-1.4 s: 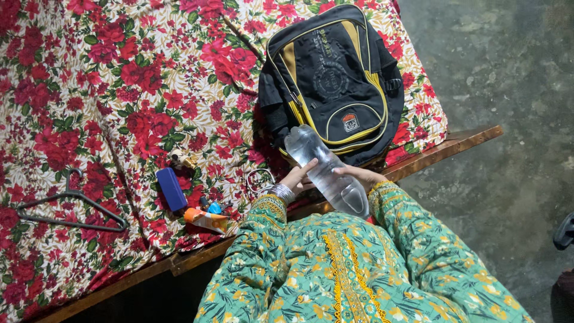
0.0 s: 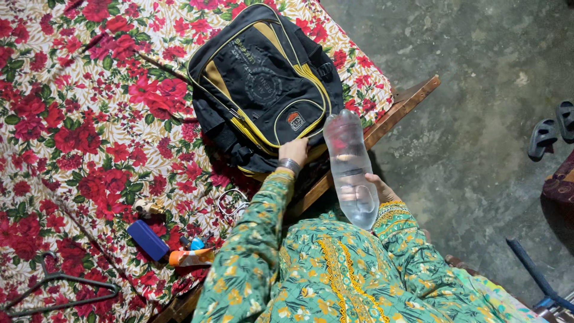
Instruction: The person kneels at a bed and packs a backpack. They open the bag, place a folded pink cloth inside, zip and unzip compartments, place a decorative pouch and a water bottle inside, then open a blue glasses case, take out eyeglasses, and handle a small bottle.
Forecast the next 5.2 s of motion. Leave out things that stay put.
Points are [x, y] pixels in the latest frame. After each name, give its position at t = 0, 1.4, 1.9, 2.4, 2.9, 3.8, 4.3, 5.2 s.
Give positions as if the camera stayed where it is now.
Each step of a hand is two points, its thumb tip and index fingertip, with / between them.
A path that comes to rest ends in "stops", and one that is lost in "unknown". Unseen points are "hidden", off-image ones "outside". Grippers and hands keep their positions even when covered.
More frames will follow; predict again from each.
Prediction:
black and yellow backpack: [265, 90] [290, 92] [293, 92] [294, 89] [296, 80] [294, 85] [287, 91] [300, 87]
left hand: [308, 145]/[306, 143] [296, 142]/[295, 127] [325, 156]/[322, 150] [267, 163]/[269, 159] [266, 163]/[268, 162] [263, 164]/[263, 158] [267, 171]/[259, 157] [272, 167]/[265, 159]
right hand: [366, 174]/[341, 164] [280, 137]/[271, 122] [304, 179]/[290, 165] [309, 153]/[296, 157] [308, 191]/[303, 195] [314, 185]/[312, 181] [324, 163]/[323, 161] [281, 163]/[279, 171]

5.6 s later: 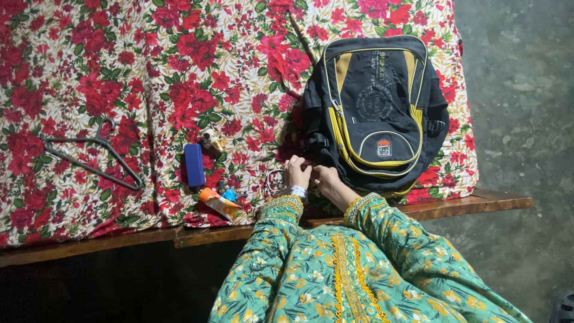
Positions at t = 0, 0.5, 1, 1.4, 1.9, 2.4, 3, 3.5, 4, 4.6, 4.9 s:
black and yellow backpack: [375, 115] [370, 113] [367, 110] [365, 107] [362, 107] [364, 103] [360, 101] [356, 100] [354, 101] [349, 103] [347, 100]
left hand: [310, 166]/[306, 163] [297, 150]/[300, 150] [320, 140]/[320, 148] [315, 139]/[313, 138] [316, 159]/[319, 154] [320, 169]/[327, 164] [319, 167]/[325, 164] [356, 183]/[355, 177] [350, 186]/[345, 180] [366, 182]/[364, 176] [368, 178]/[368, 177]
right hand: [312, 162]/[309, 163] [312, 159]/[305, 158] [312, 157]/[310, 157] [315, 164]/[313, 167] [331, 183]/[331, 188] [335, 177]/[335, 181] [360, 182]/[361, 187] [365, 179]/[361, 190] [365, 181]/[369, 186] [378, 181]/[382, 184] [379, 180]/[381, 182]

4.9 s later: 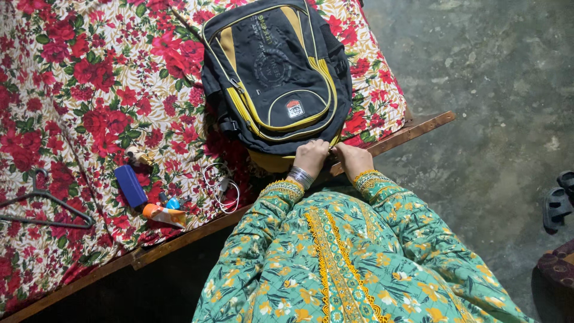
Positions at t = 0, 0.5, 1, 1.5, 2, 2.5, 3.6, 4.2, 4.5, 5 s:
black and yellow backpack: [277, 83] [274, 83] [271, 85] [271, 87] [269, 90] [268, 95] [265, 103] [266, 103] [263, 102] [270, 101]
left hand: [325, 153]/[324, 152] [325, 160]/[318, 156] [335, 140]/[332, 140] [329, 148]/[322, 149] [338, 141]/[329, 138] [323, 144]/[316, 148] [325, 140]/[319, 140] [332, 175]/[334, 158] [320, 182]/[317, 169] [297, 167]/[290, 153]
right hand: [335, 152]/[338, 152] [344, 139]/[346, 137] [343, 140]/[344, 138] [342, 126]/[342, 122] [341, 132]/[340, 125] [337, 116]/[335, 108] [336, 109]/[329, 98] [335, 90]/[334, 83] [306, 130]/[317, 123] [306, 61]/[304, 71]

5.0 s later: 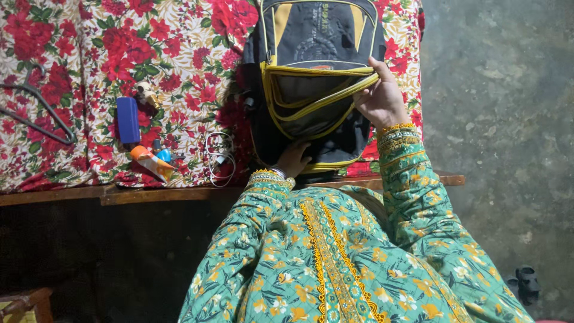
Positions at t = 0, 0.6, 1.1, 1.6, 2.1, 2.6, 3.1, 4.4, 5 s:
blue glasses case: [128, 120] [128, 120] [128, 120] [128, 120] [135, 113] [145, 117] [156, 101] [305, 109] [311, 100]
left hand: [311, 157]/[310, 141] [293, 152]/[297, 149] [253, 142]/[256, 139] [222, 134]/[221, 133] [181, 134]/[161, 132] [180, 130]/[169, 129] [195, 127]/[214, 115] [316, 123]/[304, 78] [294, 102]/[305, 88]
right hand: [373, 58]/[367, 67] [347, 120]/[372, 113] [264, 133]/[259, 127] [223, 137]/[218, 131] [221, 140]/[224, 137] [215, 141]/[216, 137] [194, 116]/[204, 95] [310, 107]/[316, 95] [334, 98]/[325, 87]

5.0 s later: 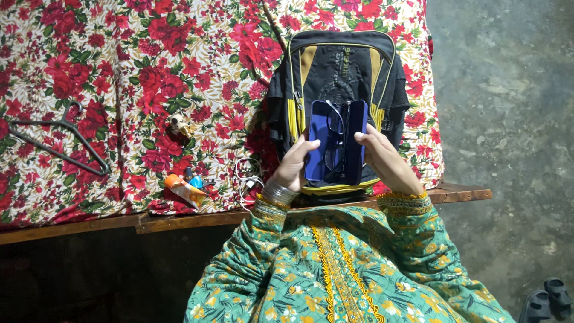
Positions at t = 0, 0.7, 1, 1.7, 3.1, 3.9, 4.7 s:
dark round-framed eyeglasses: [335, 137] [304, 146] [300, 140] [303, 141] [321, 151] stops
left hand: [316, 141]/[325, 125] [299, 131]/[310, 130] [308, 144]/[317, 139] [303, 150]/[303, 142] [293, 136]/[295, 131] [288, 140]/[290, 132] [287, 144]/[283, 126]
right hand: [358, 137]/[347, 125] [359, 134]/[349, 130] [355, 130]/[349, 131] [304, 155]/[308, 138] [343, 136]/[325, 146] [351, 134]/[339, 133] [352, 147]/[343, 139]

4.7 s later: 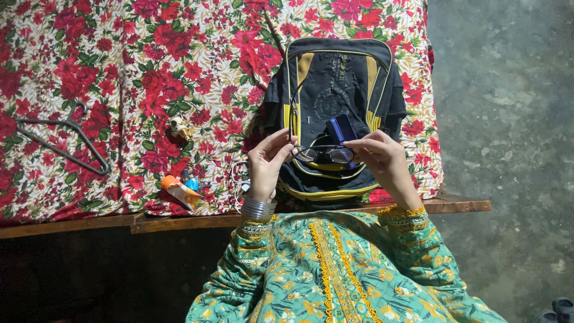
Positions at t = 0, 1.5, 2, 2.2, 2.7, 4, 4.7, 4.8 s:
blue glasses case: [343, 137] [342, 138] [345, 131] [344, 132] [343, 137] [338, 141] [341, 151] [340, 151]
dark round-framed eyeglasses: [323, 154] [372, 134] [349, 134] [348, 134] [347, 134] [342, 138] [346, 147] [345, 147]
left hand: [290, 145]/[287, 127] [343, 143]/[337, 141] [341, 146]/[345, 139] [339, 149]/[343, 141] [337, 152]/[342, 143] [329, 148]/[335, 135] [333, 160]/[339, 148] [334, 160]/[338, 147]
right hand: [356, 149]/[347, 141] [387, 142]/[386, 138] [365, 142]/[365, 137] [365, 140]/[367, 136] [358, 145]/[367, 136] [350, 155]/[355, 127] [347, 147]/[359, 116] [345, 149]/[352, 123]

